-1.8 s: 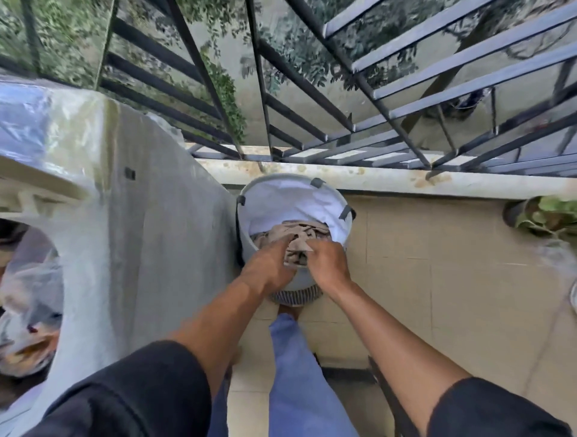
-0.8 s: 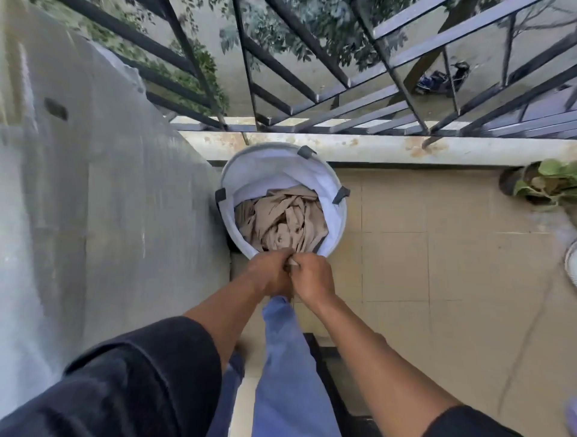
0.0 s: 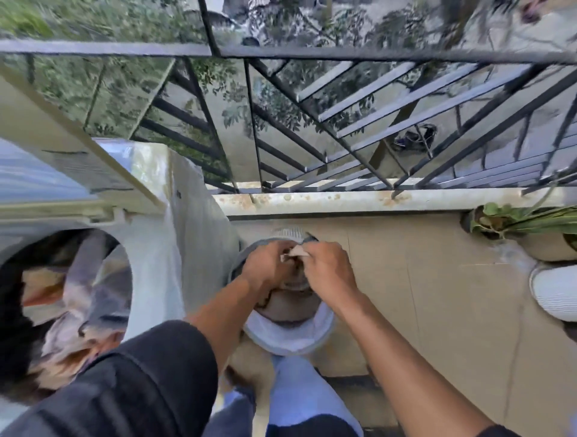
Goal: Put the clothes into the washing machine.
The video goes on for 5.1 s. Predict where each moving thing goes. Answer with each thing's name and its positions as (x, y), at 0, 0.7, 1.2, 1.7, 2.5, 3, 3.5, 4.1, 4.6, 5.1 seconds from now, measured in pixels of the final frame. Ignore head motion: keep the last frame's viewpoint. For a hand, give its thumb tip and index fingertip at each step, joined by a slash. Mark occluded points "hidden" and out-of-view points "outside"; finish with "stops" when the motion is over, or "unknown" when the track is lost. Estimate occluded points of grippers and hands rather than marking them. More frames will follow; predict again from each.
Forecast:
beige cloth sheet: (290, 288) (278, 307) (271, 308) (278, 290) (267, 264) (254, 287) (249, 246) (251, 284) (233, 312) (226, 286)
left hand: (293, 262)/(299, 250) (273, 265)/(284, 240) (295, 223)/(295, 208) (246, 247)/(256, 248) (239, 173)/(247, 174) (262, 211)/(276, 195) (229, 96)/(281, 75) (196, 187)/(224, 192) (277, 202)/(267, 192) (215, 121)/(184, 191)
right hand: (306, 252)/(301, 257) (322, 228)/(309, 239) (337, 225)/(323, 214) (332, 225)/(337, 245) (306, 255)/(311, 254) (306, 196)/(302, 210) (301, 262)/(304, 261) (357, 189)/(328, 149) (276, 170)/(296, 147) (291, 258)/(302, 270)

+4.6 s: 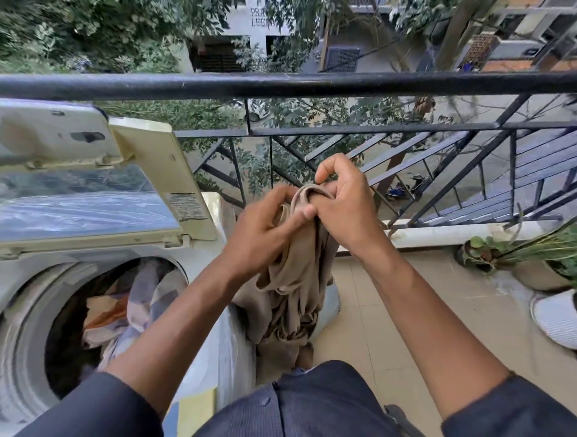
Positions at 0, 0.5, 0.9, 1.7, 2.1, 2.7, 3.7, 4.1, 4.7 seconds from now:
beige cloth sheet: (288, 275) (276, 271) (282, 268) (284, 260) (291, 262) (280, 261) (275, 235) (295, 238) (282, 256)
left hand: (314, 207)/(305, 205) (290, 169)/(277, 198) (273, 173)/(268, 189) (295, 216)/(267, 193) (286, 176)/(271, 196) (282, 183)/(271, 179) (258, 149)/(269, 153) (302, 239)/(281, 191) (275, 205)/(261, 234)
right hand: (309, 195)/(320, 182) (312, 266)/(321, 274) (347, 216)/(330, 218) (330, 194)/(330, 208) (334, 187)/(333, 192) (344, 229)/(345, 239) (325, 250)/(329, 263) (314, 182)/(309, 199) (314, 277)/(316, 271)

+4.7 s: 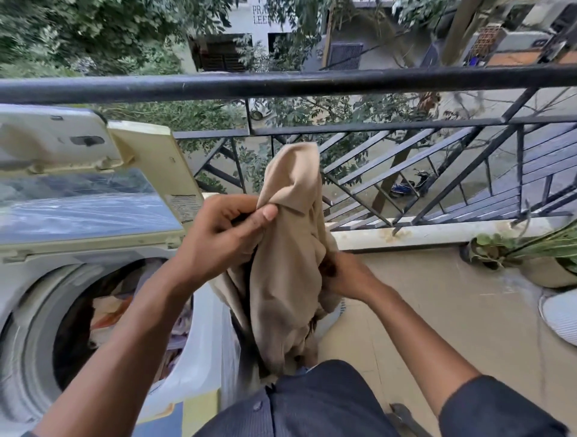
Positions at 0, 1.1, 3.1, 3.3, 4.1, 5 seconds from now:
beige cloth sheet: (284, 257) (289, 246) (300, 247) (296, 241) (292, 243) (302, 248)
left hand: (275, 207)/(262, 236) (268, 224)/(280, 225) (304, 195)/(299, 166) (294, 195)/(274, 164) (288, 219)/(268, 193) (291, 232)/(260, 202)
right hand: (316, 278)/(319, 271) (344, 229)/(333, 201) unknown

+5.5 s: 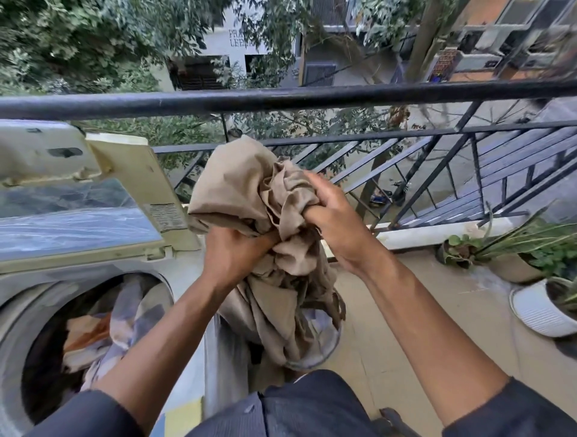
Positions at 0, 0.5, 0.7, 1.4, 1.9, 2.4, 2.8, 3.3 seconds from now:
beige cloth sheet: (270, 239) (254, 209) (251, 198) (275, 236) (279, 243) (281, 226) (273, 215) (286, 236)
left hand: (286, 229)/(263, 206) (250, 189)/(236, 179) (248, 181)/(236, 171) (261, 223)/(239, 209) (296, 244)/(285, 211) (270, 200)/(276, 200) (271, 183)/(252, 172) (263, 209)/(250, 212)
right hand: (301, 216)/(279, 185) (302, 295)/(312, 261) (314, 278)/(310, 278) (336, 219)/(318, 197) (289, 201)/(273, 196) (332, 214)/(326, 212) (304, 279)/(320, 265) (374, 242)/(375, 233)

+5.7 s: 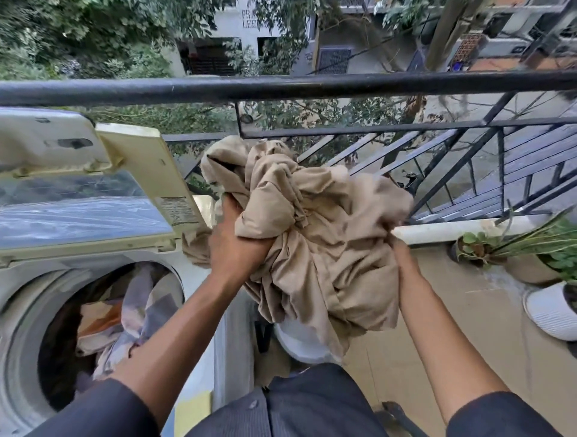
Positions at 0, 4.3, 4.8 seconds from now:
beige cloth sheet: (307, 234) hidden (59, 344)

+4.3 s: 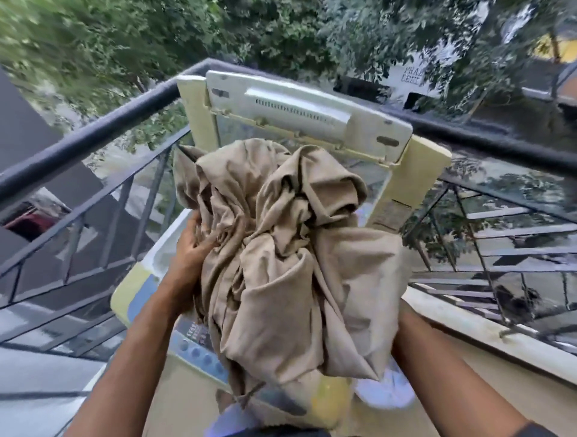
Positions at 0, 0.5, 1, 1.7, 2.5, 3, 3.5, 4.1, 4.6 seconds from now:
beige cloth sheet: hidden (260, 266) (266, 276) (266, 273) (265, 291) (267, 281) (265, 287) (268, 286) (264, 279)

